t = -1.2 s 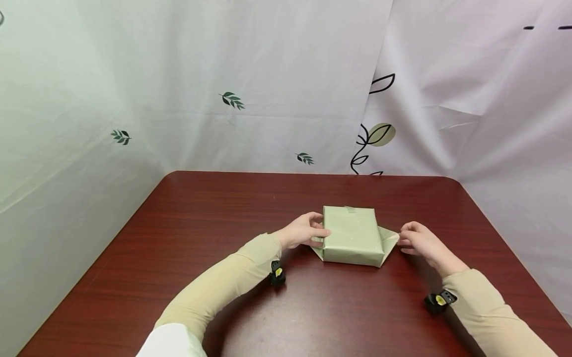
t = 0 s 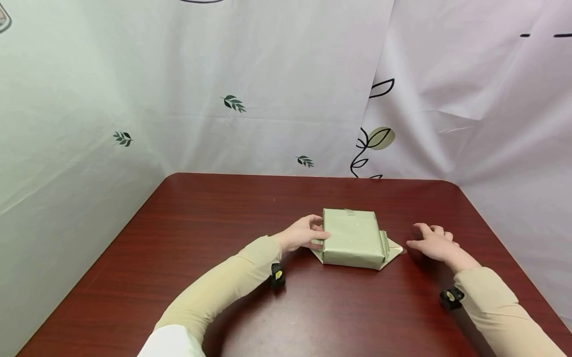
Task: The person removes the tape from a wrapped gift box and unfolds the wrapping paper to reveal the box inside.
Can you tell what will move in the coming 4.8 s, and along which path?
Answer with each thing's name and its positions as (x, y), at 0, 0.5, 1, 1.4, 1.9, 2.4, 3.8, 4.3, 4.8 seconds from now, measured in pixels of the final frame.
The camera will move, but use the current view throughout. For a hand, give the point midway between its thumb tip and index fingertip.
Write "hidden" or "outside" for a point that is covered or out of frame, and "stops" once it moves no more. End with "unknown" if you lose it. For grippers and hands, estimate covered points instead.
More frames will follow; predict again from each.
green wrapping paper with cream underside: (352, 239) (352, 239) (351, 238) (351, 237) (352, 239) (351, 244) (353, 275) stops
left hand: (325, 229) (324, 229) (324, 225) (324, 215) (338, 230) (339, 237) stops
right hand: (412, 236) (377, 222) (366, 228) (365, 228) (363, 233) (362, 247) (377, 332) (378, 355) (371, 345)

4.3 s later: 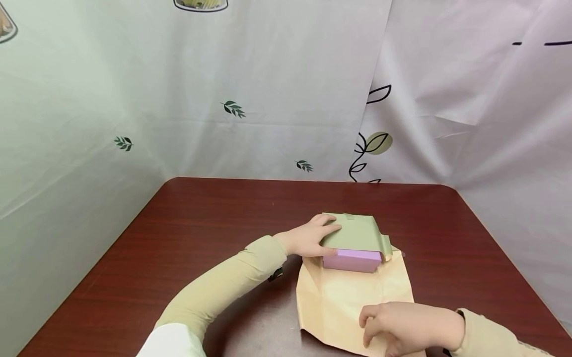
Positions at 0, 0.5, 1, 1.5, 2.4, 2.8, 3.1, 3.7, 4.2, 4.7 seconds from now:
green wrapping paper with cream underside: (354, 281) (354, 281) (352, 255) (354, 258) (356, 273) (356, 274) (355, 273) (354, 245) (353, 240) (353, 237)
right hand: outside (370, 348) (370, 260) (376, 254) (387, 221) (397, 206) (382, 204) (375, 213) (374, 220) (375, 226)

